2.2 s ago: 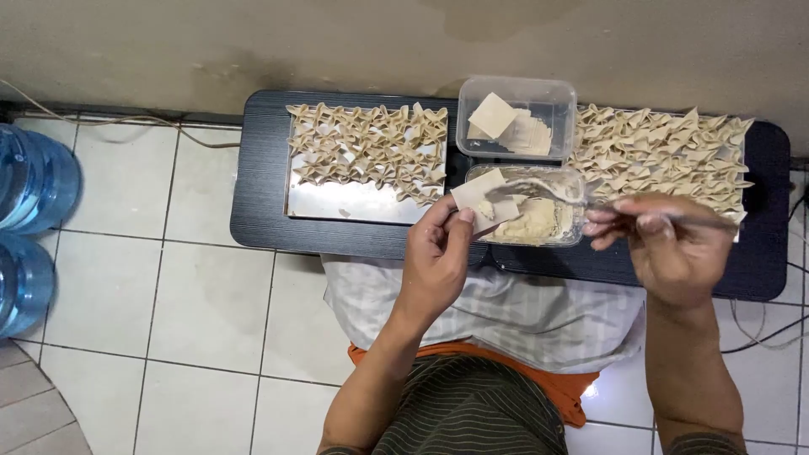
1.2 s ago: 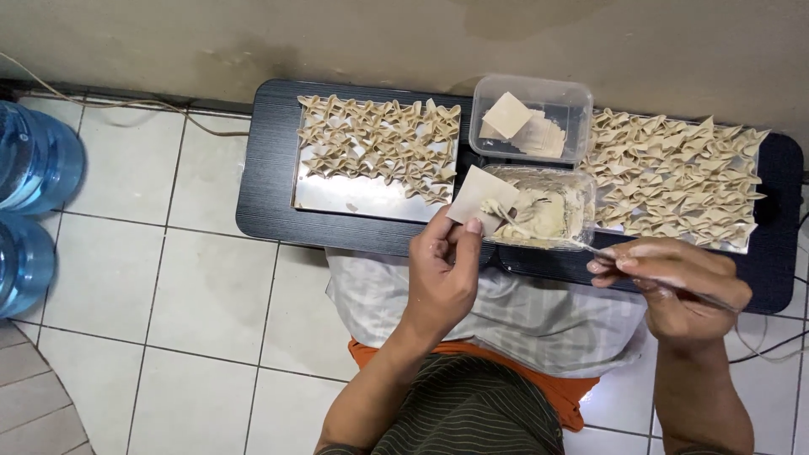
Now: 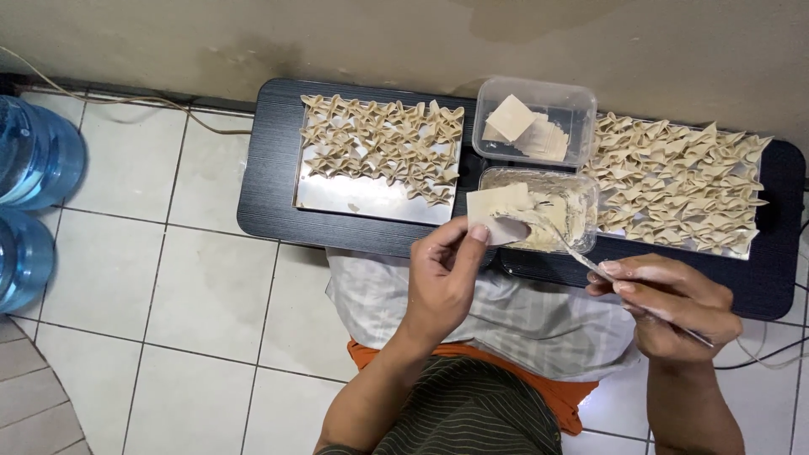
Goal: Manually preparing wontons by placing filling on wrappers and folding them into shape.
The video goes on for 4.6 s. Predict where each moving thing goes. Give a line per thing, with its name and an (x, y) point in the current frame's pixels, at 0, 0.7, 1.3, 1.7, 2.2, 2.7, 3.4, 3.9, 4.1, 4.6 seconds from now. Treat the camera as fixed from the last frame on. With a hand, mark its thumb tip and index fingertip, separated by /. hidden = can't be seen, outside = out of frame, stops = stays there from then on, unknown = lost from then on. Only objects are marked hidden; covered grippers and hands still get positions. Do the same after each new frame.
square wonton wrapper: (499, 214) (490, 222) (496, 222) (486, 220) (489, 205) (486, 204) (489, 204) (485, 206) (491, 210) (484, 208)
metal fork: (607, 274) (615, 273) (626, 287) (616, 279) (606, 271) (608, 265) (605, 265) (604, 263) (598, 269) (607, 262)
left hand: (483, 233)/(500, 233) (476, 247)/(500, 237) (487, 249)/(502, 259) (472, 242)/(498, 253) (471, 225)/(477, 250) (466, 221)/(480, 248) (476, 223)/(489, 240) (471, 228)/(488, 231) (471, 220)/(489, 236) (465, 220)/(494, 237)
right hand: (616, 296)/(619, 290) (661, 303)/(650, 285) (671, 314)/(656, 301) (639, 309)/(635, 292) (625, 294)/(626, 288) (629, 292)/(627, 278) (621, 287)/(618, 274) (620, 287)/(620, 268) (614, 293)/(611, 278) (622, 293)/(622, 274)

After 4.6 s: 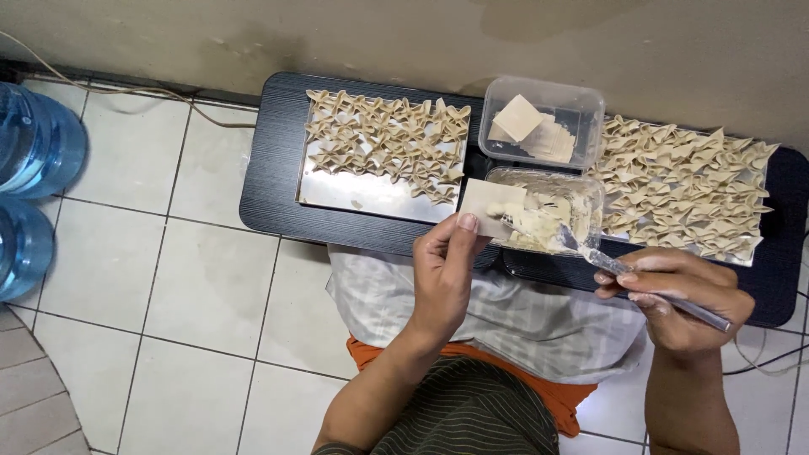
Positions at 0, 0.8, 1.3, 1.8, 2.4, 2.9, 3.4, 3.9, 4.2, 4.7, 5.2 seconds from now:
left hand: (471, 220)/(500, 238) (478, 222)/(500, 215) (482, 217)/(493, 240) (483, 223)/(501, 208) (481, 220)/(496, 243) (479, 223)/(496, 229) (475, 222)/(494, 218) (477, 223)/(498, 214) (479, 223)/(492, 206) (485, 229)/(498, 211) (476, 217)/(496, 224)
right hand: (627, 297)/(627, 277) (619, 288)/(622, 276) (607, 281)/(611, 268) (619, 292)/(619, 277) (626, 293)/(624, 273) (613, 292)/(620, 280) (617, 296)/(620, 290) (627, 301)/(634, 278) (628, 305)/(622, 285) (616, 299)/(616, 280) (619, 295)/(619, 285)

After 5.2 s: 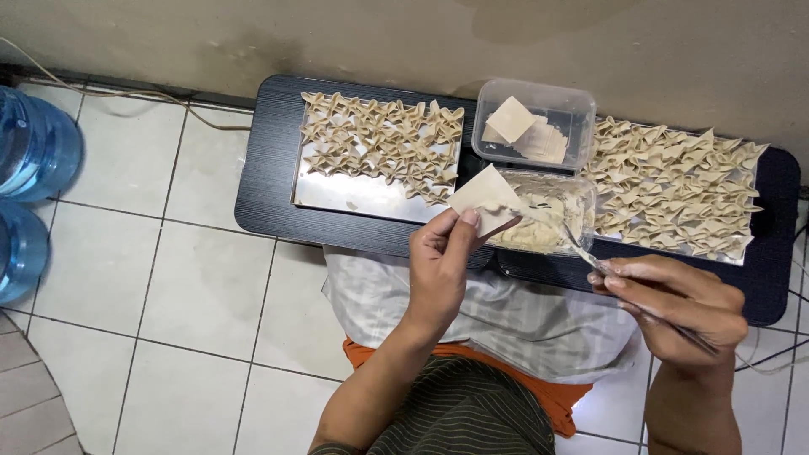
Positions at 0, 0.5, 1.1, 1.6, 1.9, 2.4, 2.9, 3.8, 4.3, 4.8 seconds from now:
left hand: (472, 218)/(491, 224) (479, 222)/(500, 223) (477, 217)/(501, 220) (491, 227)/(504, 233) (484, 217)/(492, 252) (492, 226)/(506, 239) (483, 218)/(498, 225) (477, 214)/(490, 208) (483, 221)/(495, 198) (463, 208)/(483, 225)
right hand: (614, 295)/(613, 285) (612, 298)/(613, 283) (634, 300)/(623, 279) (618, 298)/(614, 278) (616, 303)/(607, 277) (604, 306)/(593, 293) (603, 287)/(604, 278) (618, 292)/(613, 276) (618, 297)/(613, 276) (624, 309)/(602, 293)

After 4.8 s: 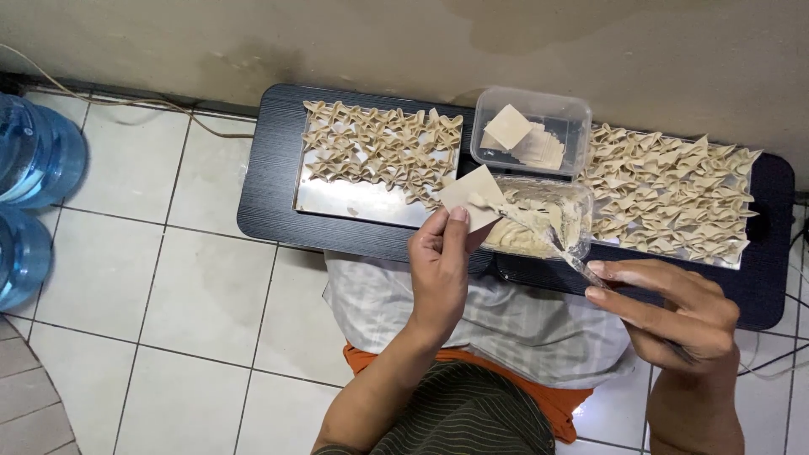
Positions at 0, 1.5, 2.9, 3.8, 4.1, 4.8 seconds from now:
metal fork: (588, 273) (574, 225) (609, 207) (557, 236) (574, 224) (581, 222)
left hand: (461, 213)/(481, 229) (473, 210)/(487, 203) (476, 204)/(483, 221) (474, 206)/(489, 208) stops
right hand: (621, 311)/(598, 296) (586, 230)/(574, 225) (634, 209)/(623, 203) (558, 235)/(544, 232) (573, 223)/(559, 219) (601, 220)/(585, 215)

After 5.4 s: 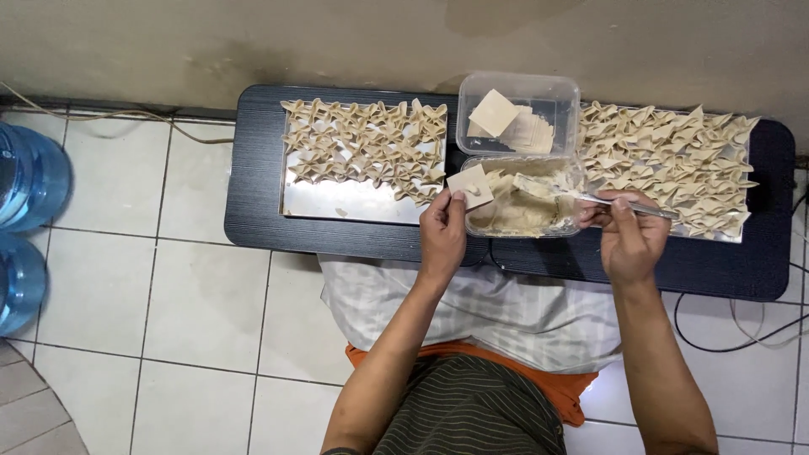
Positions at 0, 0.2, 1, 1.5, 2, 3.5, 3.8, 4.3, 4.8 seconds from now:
square wonton wrapper: (469, 187) (469, 187) (477, 200) (458, 198) (445, 204) (460, 212) stops
metal fork: (597, 200) (616, 196) (592, 203) (588, 227) (584, 237) (585, 252) (589, 256) (593, 255) (594, 267)
left hand: (459, 196)/(472, 195) (460, 196)/(473, 197) (464, 214)/(482, 208) (451, 218)/(469, 226) (439, 222)/(453, 248) (438, 226)/(455, 254) (442, 232)/(463, 256) (442, 227)/(461, 248) (449, 232)/(469, 239)
right hand: (616, 203)/(604, 195) (638, 202)/(628, 192) (632, 201)/(613, 194) (615, 238)/(604, 230) (613, 256)/(600, 241) (610, 273)/(605, 261) (614, 280)/(611, 263) (616, 268)/(600, 249) (608, 287)/(601, 270)

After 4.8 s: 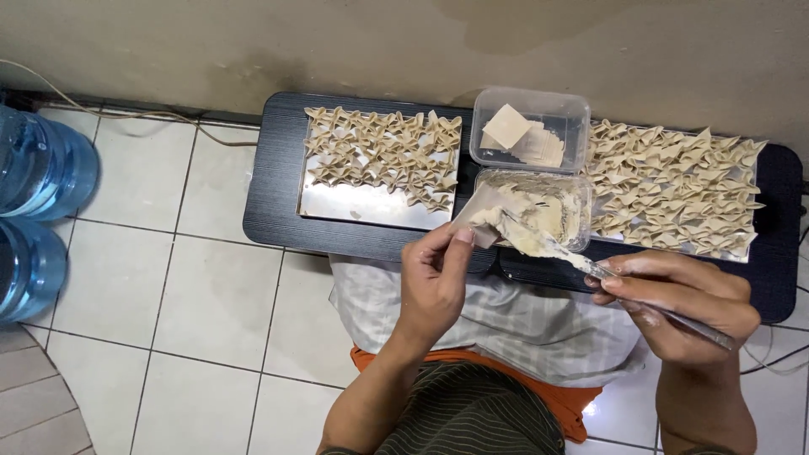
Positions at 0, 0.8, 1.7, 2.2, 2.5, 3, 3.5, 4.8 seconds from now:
left hand: (469, 235)/(487, 243) (463, 236)/(472, 262) (462, 230)/(482, 236) (469, 234)/(487, 233) (469, 226)/(476, 254) (462, 234)/(484, 234) (459, 233)/(476, 251) (466, 230)/(476, 260)

